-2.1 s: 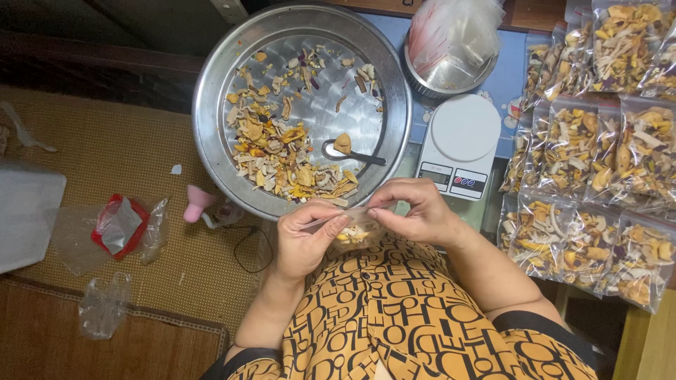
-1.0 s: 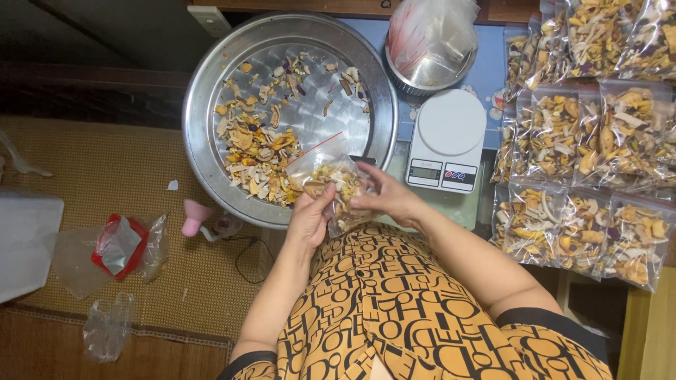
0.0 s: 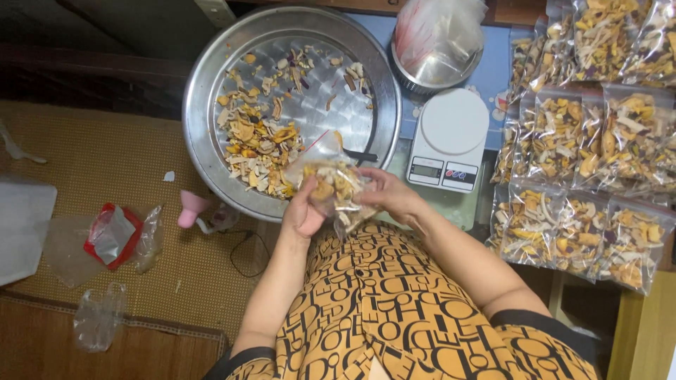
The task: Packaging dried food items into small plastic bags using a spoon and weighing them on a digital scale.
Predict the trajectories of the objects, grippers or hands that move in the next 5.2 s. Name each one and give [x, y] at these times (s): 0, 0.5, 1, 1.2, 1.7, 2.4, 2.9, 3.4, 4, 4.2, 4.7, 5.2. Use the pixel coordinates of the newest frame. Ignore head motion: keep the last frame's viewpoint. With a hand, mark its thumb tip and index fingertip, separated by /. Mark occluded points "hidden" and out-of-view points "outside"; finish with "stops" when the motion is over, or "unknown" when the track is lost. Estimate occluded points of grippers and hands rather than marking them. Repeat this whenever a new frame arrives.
filled zip bag of dried fruit chips: [334, 186] [338, 182] [330, 182] [335, 187] [337, 190] [335, 194] [334, 198] [332, 201] [334, 206] [333, 205] [331, 196] [335, 179]
left hand: [318, 167]/[324, 169] [318, 174]/[323, 169] [316, 174]/[315, 153] [316, 187]/[310, 156] [286, 191]/[312, 156] [323, 190]/[305, 178] [316, 192]/[314, 182] [319, 194]/[318, 191] [321, 197]/[319, 192] [320, 196]/[322, 192] [320, 202]/[285, 144] [328, 186]/[329, 180]
right hand: [352, 199]/[355, 172] [350, 197]/[351, 179] [345, 208]/[342, 176] [348, 212]/[341, 181] [350, 216]/[346, 187] [346, 217]/[340, 181] [345, 218]/[342, 188] [345, 221]/[341, 191] [346, 222]/[341, 198] [344, 224]/[340, 199] [344, 217]/[342, 191] [346, 191]/[351, 171]

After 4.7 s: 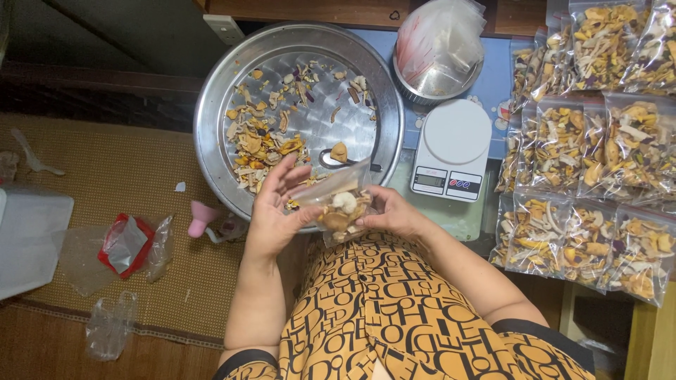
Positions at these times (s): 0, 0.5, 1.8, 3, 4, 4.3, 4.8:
filled zip bag of dried fruit chips: [339, 205] [346, 189] [402, 199] [606, 239] [584, 230] stops
pile of loose dried fruit chips: [265, 146] [265, 146] [265, 146] [265, 146] [265, 146] [303, 170] [293, 186]
left hand: [328, 210]/[296, 156] [337, 197]/[339, 191] [354, 196]/[353, 193] [358, 205]/[366, 204] [264, 228]/[263, 225] [248, 227]/[249, 221] [274, 151]/[260, 130]
right hand: [353, 227]/[350, 202] [355, 202]/[360, 182] [402, 211]/[405, 196] [584, 264]/[583, 265] [388, 128]/[401, 115] [338, 110]/[364, 88] [296, 112]/[307, 89]

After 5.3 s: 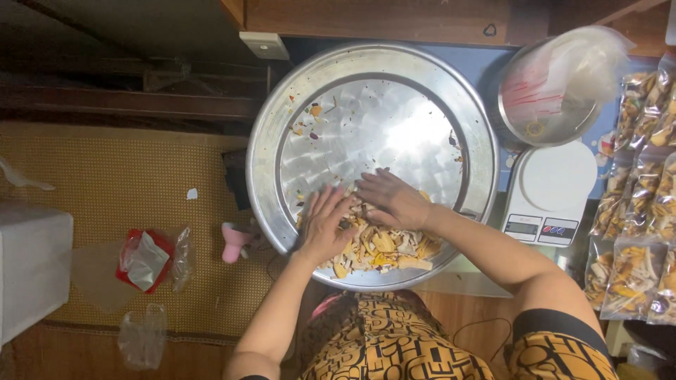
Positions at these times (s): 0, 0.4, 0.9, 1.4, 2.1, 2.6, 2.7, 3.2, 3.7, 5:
clear zip bag with red seal line: hidden hidden hidden hidden hidden hidden hidden hidden [514, 12] [387, 186]
clear zip bag with red seal line: hidden hidden hidden hidden hidden hidden hidden hidden [501, 10] [390, 155]
metal spoon: [433, 198] [440, 206] [444, 202] [429, 179] [428, 204] [400, 170] stops
pile of loose dried fruit chips: [372, 234] [385, 225] [383, 227] [387, 197] [340, 187] stops
left hand: [361, 231]/[353, 195] [380, 146]/[367, 112] [353, 223]/[336, 186] [390, 250]/[366, 194] [474, 155]/[487, 151] [511, 34]/[492, 33] [512, 36]/[500, 25] [500, 25]/[513, 6] [503, 32]/[492, 38] [356, 185]/[363, 190]
right hand: [368, 216]/[354, 193] [448, 184]/[454, 163] [466, 214]/[468, 190] [454, 203]/[457, 192] [440, 227]/[439, 216] [479, 217]/[476, 208] [485, 216]/[482, 205] [488, 218]/[487, 206] [475, 218]/[474, 205] [429, 190]/[414, 175]

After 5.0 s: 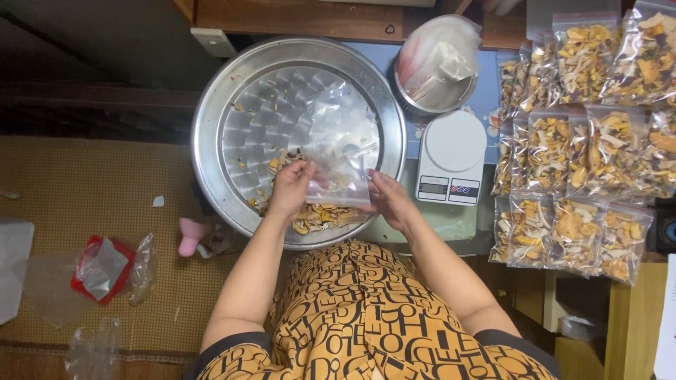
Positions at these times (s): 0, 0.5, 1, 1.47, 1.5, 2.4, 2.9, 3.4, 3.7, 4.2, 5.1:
clear zip bag with red seal line: [340, 169] [312, 189] [287, 224] [272, 218] [272, 218] [264, 219] [292, 212] [310, 212] [309, 214] [307, 216] [273, 224]
clear zip bag with red seal line: [341, 142] [327, 133] stops
left hand: [312, 163]/[319, 169] [302, 209]/[304, 214] [294, 218]/[294, 233] [297, 229]/[286, 230] [298, 229]/[286, 229] [270, 234]/[274, 219] [294, 219]/[295, 206] [303, 210]/[302, 198] [302, 209]/[296, 193] [306, 213]/[302, 195] [265, 232]/[254, 209]
right hand: [374, 171]/[365, 167] [333, 184]/[334, 179] [298, 237]/[293, 224] [298, 227]/[294, 225] [297, 228]/[293, 225] [322, 221]/[320, 190] [339, 210]/[326, 187] [320, 194]/[319, 170] [307, 217]/[306, 185] [315, 222]/[309, 205] [311, 235]/[300, 191]

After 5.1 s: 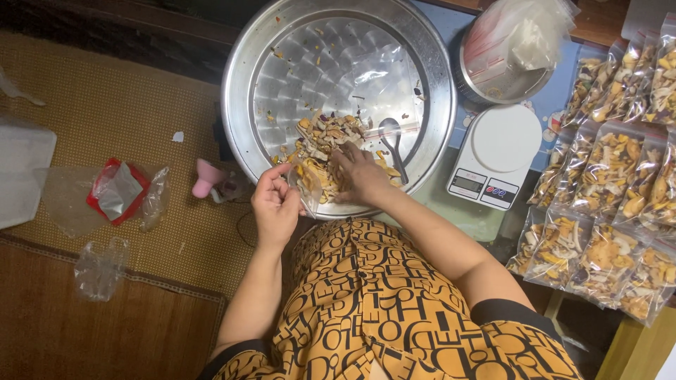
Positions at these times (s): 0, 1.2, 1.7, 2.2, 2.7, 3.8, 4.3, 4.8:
clear zip bag with red seal line: [306, 185] [341, 170] [333, 173] [300, 184] [317, 180] [338, 168] [326, 174] [305, 181]
left hand: [295, 191]/[289, 165] [335, 169]/[335, 144] [319, 174]/[315, 148] [287, 190]/[276, 161] [307, 187]/[301, 161] [329, 164]/[323, 141] [313, 177]/[307, 150] [292, 189]/[286, 162]
right hand: [338, 201]/[334, 152] [348, 176]/[349, 145] [368, 158]/[355, 126] [363, 191]/[366, 147] [358, 167]/[352, 161] [354, 176]/[339, 149] [370, 163]/[367, 140] [345, 185]/[345, 133]

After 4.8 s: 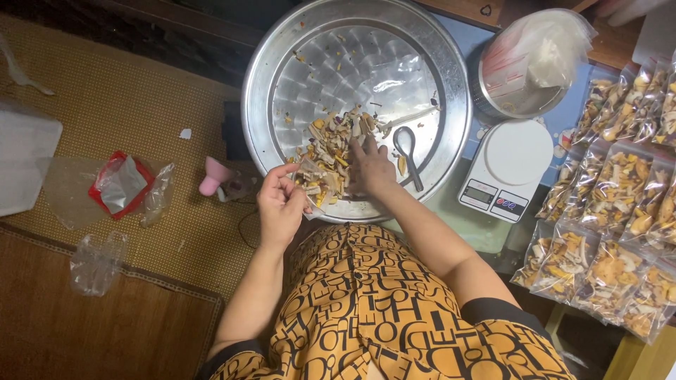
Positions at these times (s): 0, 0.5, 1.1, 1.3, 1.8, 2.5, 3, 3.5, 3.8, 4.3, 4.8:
clear zip bag with red seal line: [315, 185] [334, 179] [352, 176] [355, 177] [355, 178] [349, 176] [340, 172] [308, 178] [324, 176] [359, 178] [357, 179]
left hand: [301, 191]/[297, 165] [322, 186]/[320, 160] [341, 176]/[342, 153] [346, 176]/[342, 148] [347, 178]/[336, 145] [340, 179]/[325, 141] [329, 174]/[313, 139] [290, 182]/[274, 148] [309, 180]/[298, 147] [347, 178]/[341, 145] [343, 181]/[337, 147]
right hand: [350, 191]/[353, 140] [365, 167]/[359, 153] [376, 183]/[364, 165] [370, 177]/[359, 161] [379, 185]/[358, 165] [360, 181]/[354, 160] [373, 184]/[344, 178] [347, 182]/[335, 166] [363, 169]/[357, 154] [361, 175]/[360, 159] [379, 176]/[382, 164]

